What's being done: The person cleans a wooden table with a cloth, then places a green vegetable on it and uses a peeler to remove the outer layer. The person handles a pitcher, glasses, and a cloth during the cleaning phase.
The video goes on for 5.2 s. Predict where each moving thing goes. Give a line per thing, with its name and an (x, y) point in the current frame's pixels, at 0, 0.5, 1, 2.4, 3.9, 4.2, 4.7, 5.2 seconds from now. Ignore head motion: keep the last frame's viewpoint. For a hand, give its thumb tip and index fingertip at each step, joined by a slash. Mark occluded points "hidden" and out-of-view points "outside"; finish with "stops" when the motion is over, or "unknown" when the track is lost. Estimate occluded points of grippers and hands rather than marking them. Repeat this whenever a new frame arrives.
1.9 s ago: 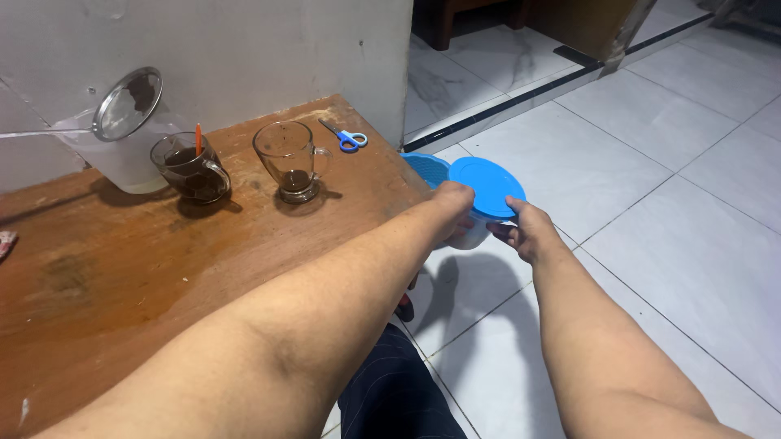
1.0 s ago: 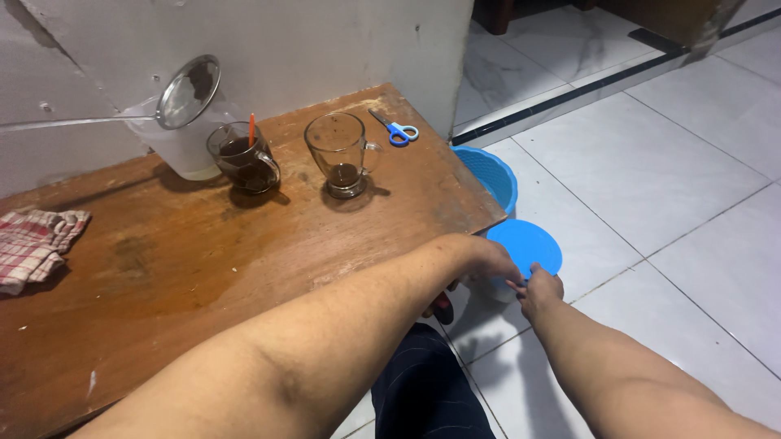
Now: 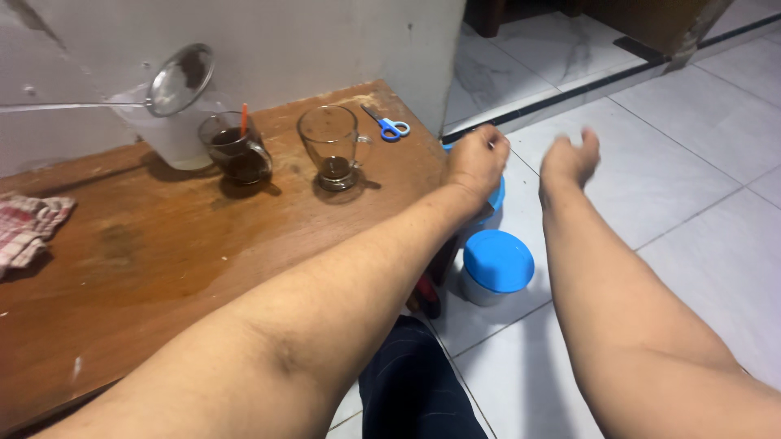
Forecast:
nearly empty clear glass mug: (332, 148) (337, 144) (343, 140) (516, 184) (541, 282) (540, 275) (535, 290) (535, 290)
left hand: (503, 143)/(504, 149) (355, 97)/(329, 74) (325, 108)/(304, 107) (454, 158)/(434, 142) (447, 175)/(438, 164) (445, 173)/(437, 164) (440, 171)/(435, 162) (385, 103)/(383, 106)
right hand: (563, 141)/(588, 132) (391, 83)/(380, 75) (375, 96)/(382, 124) (530, 177)/(529, 198) (543, 299)/(535, 302) (545, 293)/(535, 296) (593, 239)/(593, 247) (454, 41)/(452, 47)

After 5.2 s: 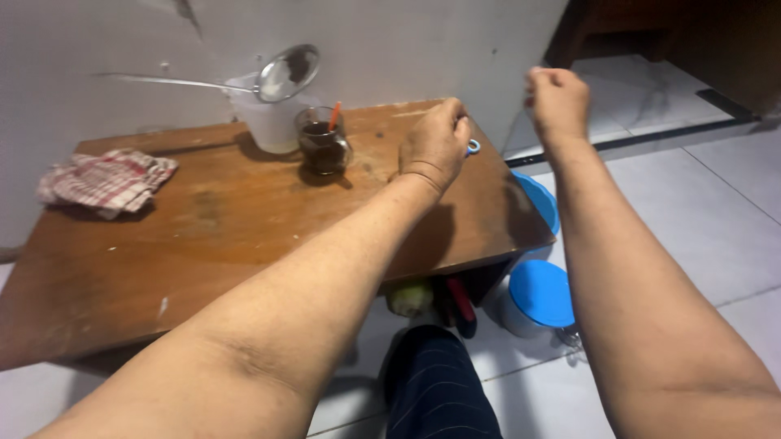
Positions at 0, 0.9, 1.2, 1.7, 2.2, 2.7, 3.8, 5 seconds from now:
glass mug of coffee with orange spoon: (322, 140) (316, 140) (322, 141) (392, 130) (586, 135) (651, 246) (627, 341) (611, 371)
left hand: (465, 119)/(462, 121) (279, 109)/(305, 131) (284, 109)/(303, 126) (360, 96)/(369, 111) (398, 133)/(388, 142) (433, 152)/(426, 149) (561, 249)/(563, 251) (565, 250)/(563, 249)
right hand: (535, 72)/(531, 77) (333, 137)/(336, 159) (338, 139)/(340, 160) (408, 133)/(406, 153) (603, 141)/(589, 157) (649, 255)/(626, 268) (622, 350)/(602, 357) (601, 388)/(595, 387)

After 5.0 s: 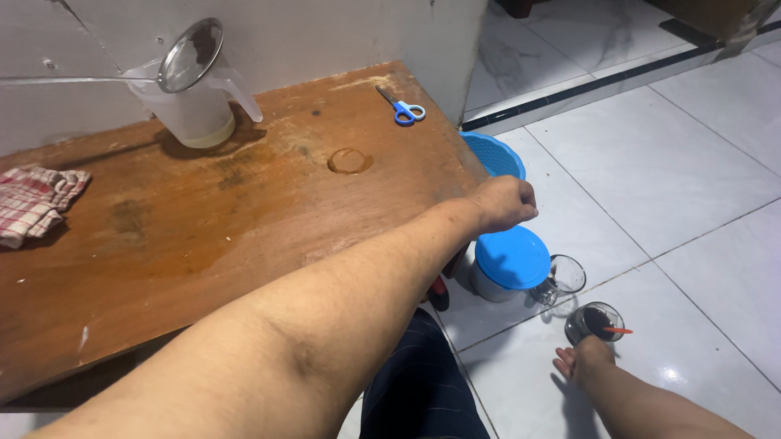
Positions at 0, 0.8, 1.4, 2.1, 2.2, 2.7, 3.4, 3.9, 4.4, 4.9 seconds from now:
translucent plastic pitcher: (192, 107) (192, 107) (185, 101) (223, 107) (236, 108) (290, 109) (294, 115) (285, 121) (275, 128) (222, 129)
long-handled metal strainer: (192, 55) (192, 55) (192, 55) (231, 58) (245, 60) (305, 62) (309, 70) (299, 75) (285, 83) (223, 85)
left hand: (532, 213)/(531, 211) (268, 66)/(267, 80) (135, 65)/(151, 79) (199, 81)/(187, 80) (215, 86)/(200, 81) (275, 93)/(258, 83) (280, 100)/(259, 90) (270, 108)/(248, 95) (258, 115)/(236, 104) (202, 120)/(177, 110)
right hand: (585, 343)/(579, 342) (489, 18)/(491, 23) (224, 93)/(236, 61) (258, 94)/(272, 80) (271, 96)/(283, 86) (324, 100)/(336, 97) (329, 107)/(340, 101) (321, 114)/(330, 107) (308, 117)/(320, 109) (259, 117)/(270, 104)

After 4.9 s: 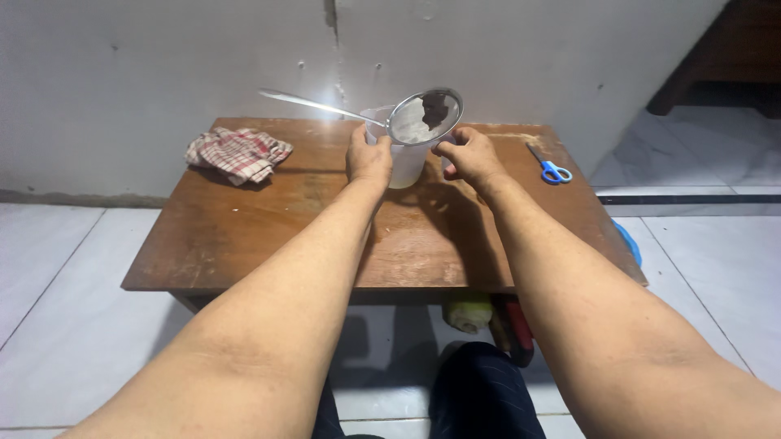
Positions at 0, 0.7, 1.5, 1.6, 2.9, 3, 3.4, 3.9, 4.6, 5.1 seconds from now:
translucent plastic pitcher: (404, 149) (375, 144) (367, 148) (366, 147) (355, 147) stops
long-handled metal strainer: (425, 117) (395, 110) (383, 112) (382, 112) (373, 117) stops
red and white checkered cloth: (238, 154) (238, 154) (238, 154) (238, 154) (238, 154) (238, 154) (238, 154) (202, 149) (283, 162) (320, 206)
left hand: (386, 137)/(366, 124) (340, 106)/(328, 116) (316, 104)/(319, 118) (314, 105)/(318, 120) (300, 101)/(309, 108) (301, 99)/(309, 108) (296, 97)/(304, 103) (296, 86)/(304, 92) (294, 86)/(303, 94) (301, 91)/(308, 98)
right hand: (438, 147)/(444, 139) (421, 131)/(421, 127) (409, 124)/(410, 119) (410, 123)/(409, 117) (294, 199)/(290, 183) (272, 196)/(272, 181) (242, 192)/(245, 163) (267, 191)/(278, 189) (255, 199)/(263, 185) (331, 229)/(334, 203)

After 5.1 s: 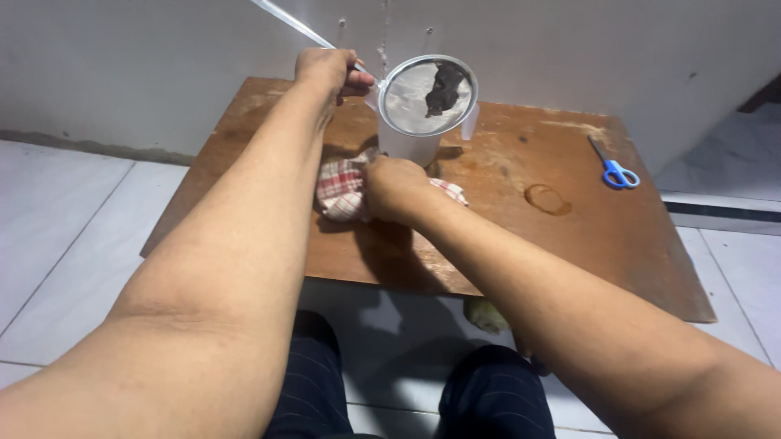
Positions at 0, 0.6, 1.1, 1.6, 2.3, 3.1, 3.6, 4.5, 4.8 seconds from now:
translucent plastic pitcher: (410, 132) (410, 132) (410, 132) (410, 132) (410, 132) (410, 132) (409, 124) (394, 82) (399, 84)
long-handled metal strainer: (428, 95) (429, 96) (433, 94) (438, 92) (444, 95) (443, 93) (433, 98) (419, 45) (424, 44)
red and white checkered cloth: (360, 189) (485, 166) (523, 169) (523, 150) (503, 173) (503, 153) (486, 115) (413, 146) (341, 176)
left hand: (351, 54)/(359, 64) (354, 61)/(362, 68) (354, 65)/(361, 73) (357, 69)/(360, 81) (377, 78)/(379, 91) (385, 99)/(387, 109) (368, 102)/(377, 108) (347, 53)/(356, 63) (351, 53)/(360, 64)
right hand: (369, 214)/(374, 185) (489, 165)/(492, 154) (509, 149)/(523, 126) (515, 155)/(538, 144) (489, 188)/(517, 169) (507, 171)/(517, 157) (482, 130)/(491, 116) (390, 142)/(411, 137) (330, 184)/(336, 169)

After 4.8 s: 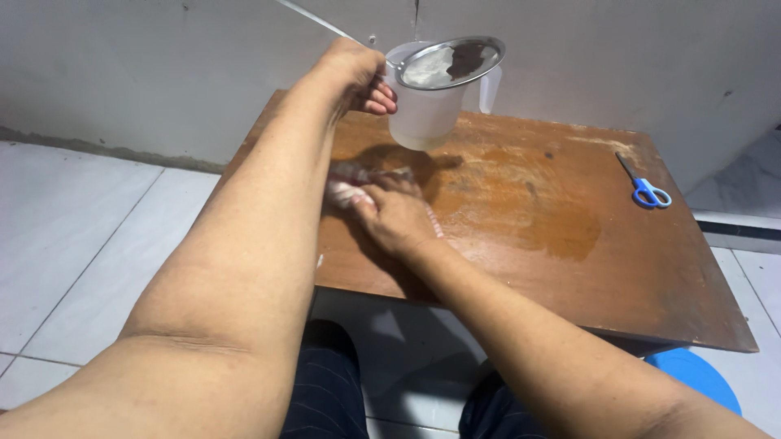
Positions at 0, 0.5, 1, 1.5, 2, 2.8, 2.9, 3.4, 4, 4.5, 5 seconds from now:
translucent plastic pitcher: (427, 105) (431, 114) (431, 118) (435, 132) (419, 115) (370, 51) (359, 49) (325, 47) (322, 49) hidden hidden
long-handled metal strainer: (450, 63) (453, 76) (454, 80) (459, 100) (445, 83) (388, 13) (375, 13) (339, 12) (337, 10) hidden hidden
red and white checkered cloth: (364, 190) (379, 228) (362, 226) (378, 230) (359, 220) (386, 120) (360, 113) (303, 112) (316, 186) (313, 96) (264, 146)
left hand: (378, 71)/(386, 82) (385, 84)/(391, 93) (386, 89)/(392, 96) (389, 105)/(396, 113) (378, 87)/(384, 97) (318, 20)/(329, 33) (308, 19)/(319, 31) (272, 19)/(285, 31) (265, 9)/(277, 28) unknown
right hand: (353, 197)/(359, 183) (421, 173)/(419, 173) (360, 213)/(356, 201) (491, 127)/(496, 93) (369, 213)/(375, 187) (357, 114)/(361, 101) (335, 108)/(335, 92) (293, 126)/(289, 107) (319, 195)/(301, 179) (310, 110)/(308, 91) (240, 157)/(222, 146)

